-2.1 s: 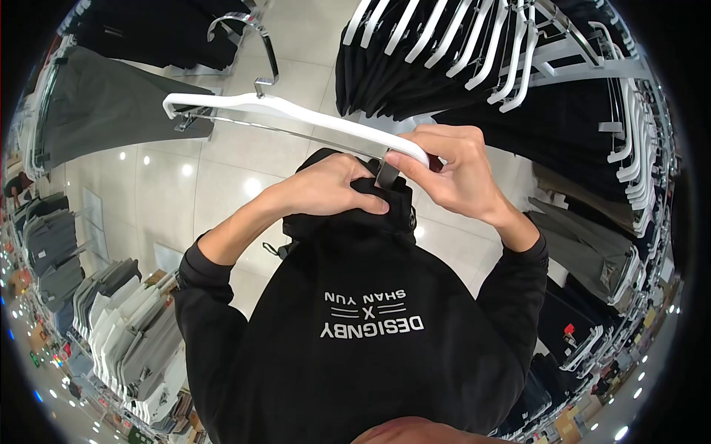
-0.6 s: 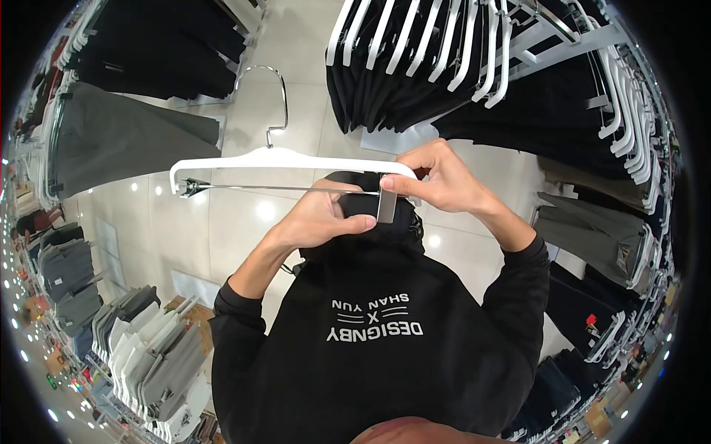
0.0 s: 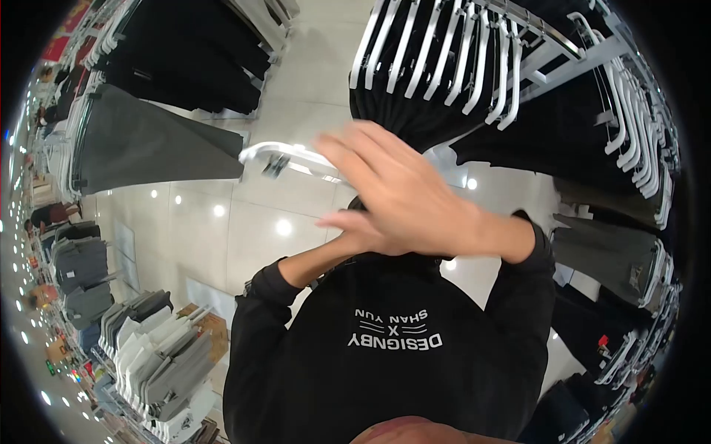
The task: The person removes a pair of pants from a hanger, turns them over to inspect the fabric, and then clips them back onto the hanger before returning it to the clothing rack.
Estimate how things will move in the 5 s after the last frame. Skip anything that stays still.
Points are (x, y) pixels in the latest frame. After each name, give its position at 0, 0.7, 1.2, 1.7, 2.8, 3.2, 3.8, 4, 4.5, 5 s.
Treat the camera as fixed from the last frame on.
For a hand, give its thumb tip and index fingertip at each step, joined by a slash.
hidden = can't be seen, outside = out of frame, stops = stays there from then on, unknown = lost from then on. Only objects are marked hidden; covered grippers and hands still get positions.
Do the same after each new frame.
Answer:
white clip hanger: (328, 166) (406, 217) (399, 202) (389, 176) (384, 197) (383, 201) (398, 162) (392, 153) (394, 153) (385, 181)
black pants: (361, 206) (380, 216) (380, 222) (411, 227) (375, 223) (388, 220) (366, 203) (356, 202) (336, 215) (295, 232)
left hand: (431, 242)/(436, 217) (426, 265)/(429, 254) (425, 265)/(429, 249) (423, 244)/(418, 227) (414, 270)/(414, 255) (415, 269)/(414, 252) (349, 229)/(323, 193) (337, 225)/(299, 182) (287, 218)/(282, 205) (273, 227)/(267, 198)
right hand: (333, 231)/(328, 148) (364, 183)/(391, 183) (319, 173)/(338, 165) (289, 145)/(286, 121) (302, 150)/(297, 159) (298, 138)/(288, 167) (290, 173)/(309, 149) (293, 169)/(305, 142) (321, 195)/(303, 159) (326, 208)/(315, 194)

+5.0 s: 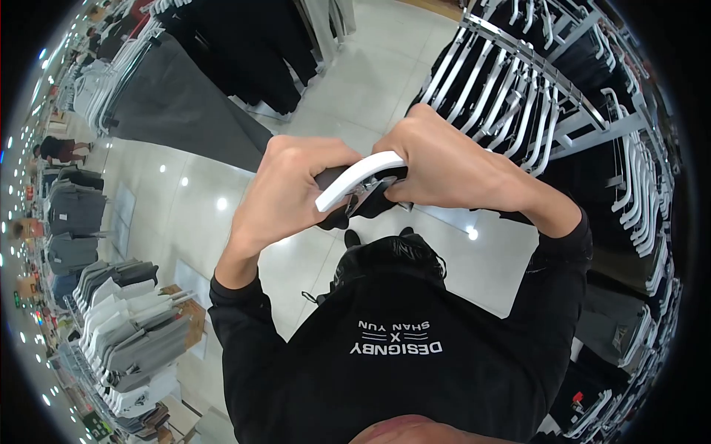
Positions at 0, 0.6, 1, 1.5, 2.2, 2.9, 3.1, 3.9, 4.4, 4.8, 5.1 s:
white clip hanger: (455, 178) (453, 181) (461, 189) (468, 188) (472, 190) (470, 186) (470, 186) (458, 202) (460, 208) (472, 203) (471, 192)
black pants: (369, 202) (359, 183) (373, 186) (374, 191) (378, 194) (380, 201) (382, 200) (400, 197) (399, 211) (398, 203) (397, 189)
left hand: (348, 193)/(360, 162) (366, 208)/(348, 163) (383, 207)/(348, 178) (361, 197)/(344, 184) (365, 200)/(358, 183) (367, 230)/(366, 215) (367, 227)/(359, 208) (402, 256)/(399, 223) (371, 254)/(381, 233) (367, 229)/(362, 223) (369, 238)/(370, 223)
right hand: (400, 189)/(394, 175) (407, 213)/(408, 202) (414, 216)/(419, 209) (417, 211)/(420, 206) (421, 222)/(419, 215) (421, 214)/(413, 201) (425, 219)/(413, 201) (410, 250)/(405, 237) (415, 266)/(417, 257) (420, 249)/(427, 241) (420, 228)/(417, 215)

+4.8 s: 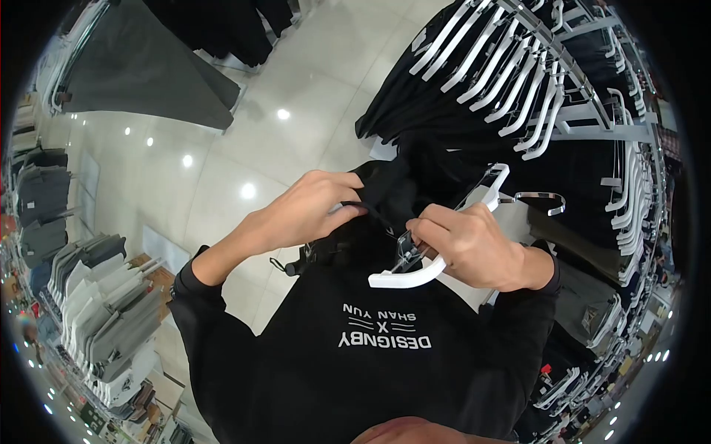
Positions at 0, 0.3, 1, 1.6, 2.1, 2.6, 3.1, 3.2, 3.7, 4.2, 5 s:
white clip hanger: (488, 201) (487, 188) (488, 190) (477, 192) (484, 193) (489, 190) (493, 193) (493, 194) (501, 200) (510, 183) (501, 191)
black pants: (400, 189) (403, 175) (392, 179) (388, 182) (394, 187) (393, 192) (397, 188) (396, 189) (391, 182) (375, 191) (371, 190)
left hand: (361, 216)/(355, 207) (367, 230)/(370, 214) (386, 210)/(355, 159) (383, 219)/(367, 199) (382, 225)/(376, 208) (381, 214)/(364, 205) (396, 219)/(379, 202) (398, 215)/(382, 196) (378, 202)/(372, 187) (343, 211)/(346, 193) (341, 197)/(341, 180)
right hand: (424, 244)/(433, 238) (424, 220)/(424, 208) (424, 204)/(423, 189) (422, 209)/(416, 192) (428, 212)/(424, 197) (429, 204)/(423, 190) (417, 204)/(417, 189) (422, 214)/(421, 196) (425, 206)/(411, 165) (427, 232)/(415, 185) (422, 275)/(409, 216)

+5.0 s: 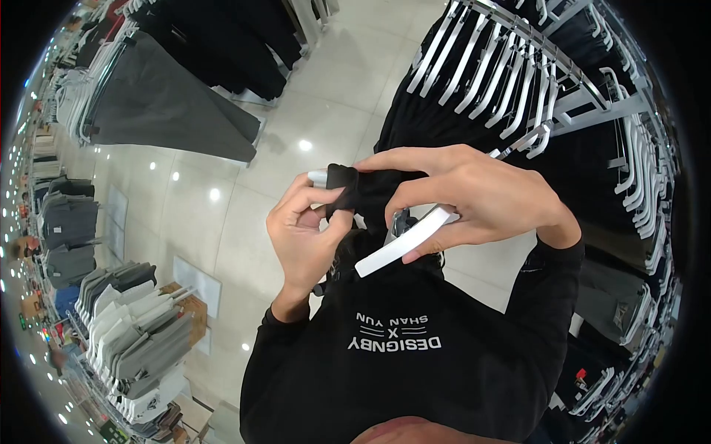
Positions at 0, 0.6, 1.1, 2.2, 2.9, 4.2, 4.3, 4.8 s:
white clip hanger: (478, 178) (474, 173) (487, 133) (454, 181) (456, 180) (487, 183) (486, 184) (492, 192)
black pants: (369, 194) (366, 190) (393, 197) (352, 184) (373, 208) (386, 197) (385, 203) (385, 209)
left hand: (348, 205)/(345, 189) (355, 221)/(353, 211) (321, 209)/(316, 200) (352, 217)/(335, 201) (380, 207)/(374, 196) (354, 191)/(350, 162) (355, 188)/(357, 164) (370, 207)/(382, 181)
right hand: (415, 260)/(400, 211) (395, 228)/(392, 197) (381, 176)/(410, 151) (389, 229)/(380, 207) (376, 194)/(383, 185) (403, 188)/(393, 169) (402, 196)/(388, 176) (401, 193)/(382, 160)

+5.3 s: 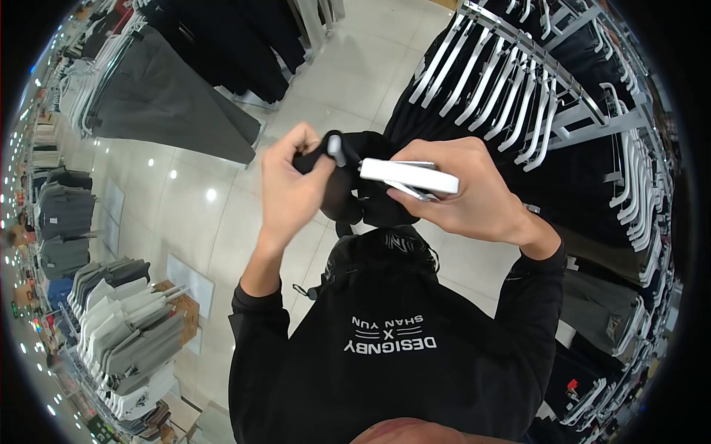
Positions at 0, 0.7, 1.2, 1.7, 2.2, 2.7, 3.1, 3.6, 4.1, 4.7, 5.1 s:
white clip hanger: (485, 198) (474, 202) (474, 173) (459, 177) (457, 172) (490, 143) (462, 130) (453, 126) stops
black pants: (358, 189) (373, 182) (391, 212) (360, 189) (368, 202) (383, 184) (387, 194) (385, 192) (397, 195) (405, 190) (390, 181)
left hand: (325, 155)/(308, 160) (389, 222)/(375, 183) (356, 230)/(365, 221) (341, 201)/(346, 168) (361, 182)/(356, 169) (303, 159)/(298, 149) (315, 174)/(305, 161) (313, 176)/(303, 163) (316, 166)/(308, 170) (321, 163)/(314, 156) (323, 157)/(314, 147)
right hand: (406, 198)/(389, 173) (387, 217)/(373, 196) (401, 247)/(361, 144) (380, 201)/(370, 166) (379, 189)/(380, 171) (379, 129)/(383, 107) (340, 154)/(380, 129) (327, 155)/(395, 126) (335, 150)/(387, 132) (341, 157)/(385, 133) (349, 149)/(381, 132)

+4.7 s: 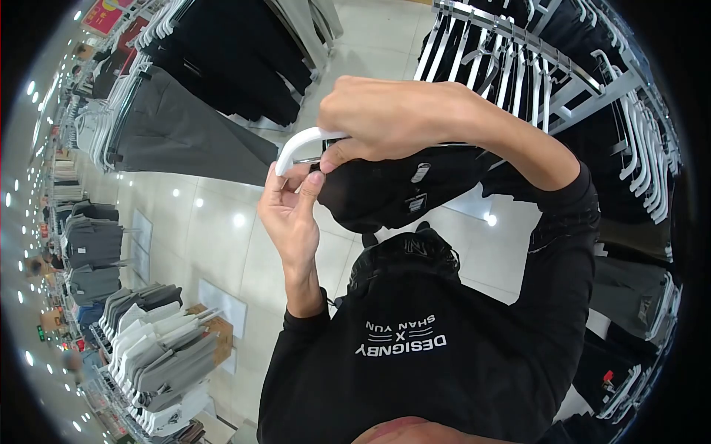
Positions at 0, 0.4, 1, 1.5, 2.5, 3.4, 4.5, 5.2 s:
white clip hanger: (428, 124) (432, 121) (433, 121) (443, 117) (399, 82) (407, 94) (439, 148) (394, 143)
black pants: (394, 189) (381, 183) (404, 181) (383, 170) (401, 167) (408, 169) (372, 194) (389, 191)
left hand: (317, 174)/(311, 169) (318, 169)/(310, 161) (319, 170)/(312, 160) (321, 135)/(313, 130) (318, 144)/(302, 125) (317, 150)/(297, 167) (261, 213)/(293, 154) (399, 163)/(391, 115)
right hand: (327, 166)/(365, 139) (337, 158)/(366, 139) (341, 159)/(364, 142) (424, 128)/(433, 84) (415, 87)/(423, 82) (430, 107)/(433, 100) (459, 167)/(443, 139) (413, 150)/(415, 143)

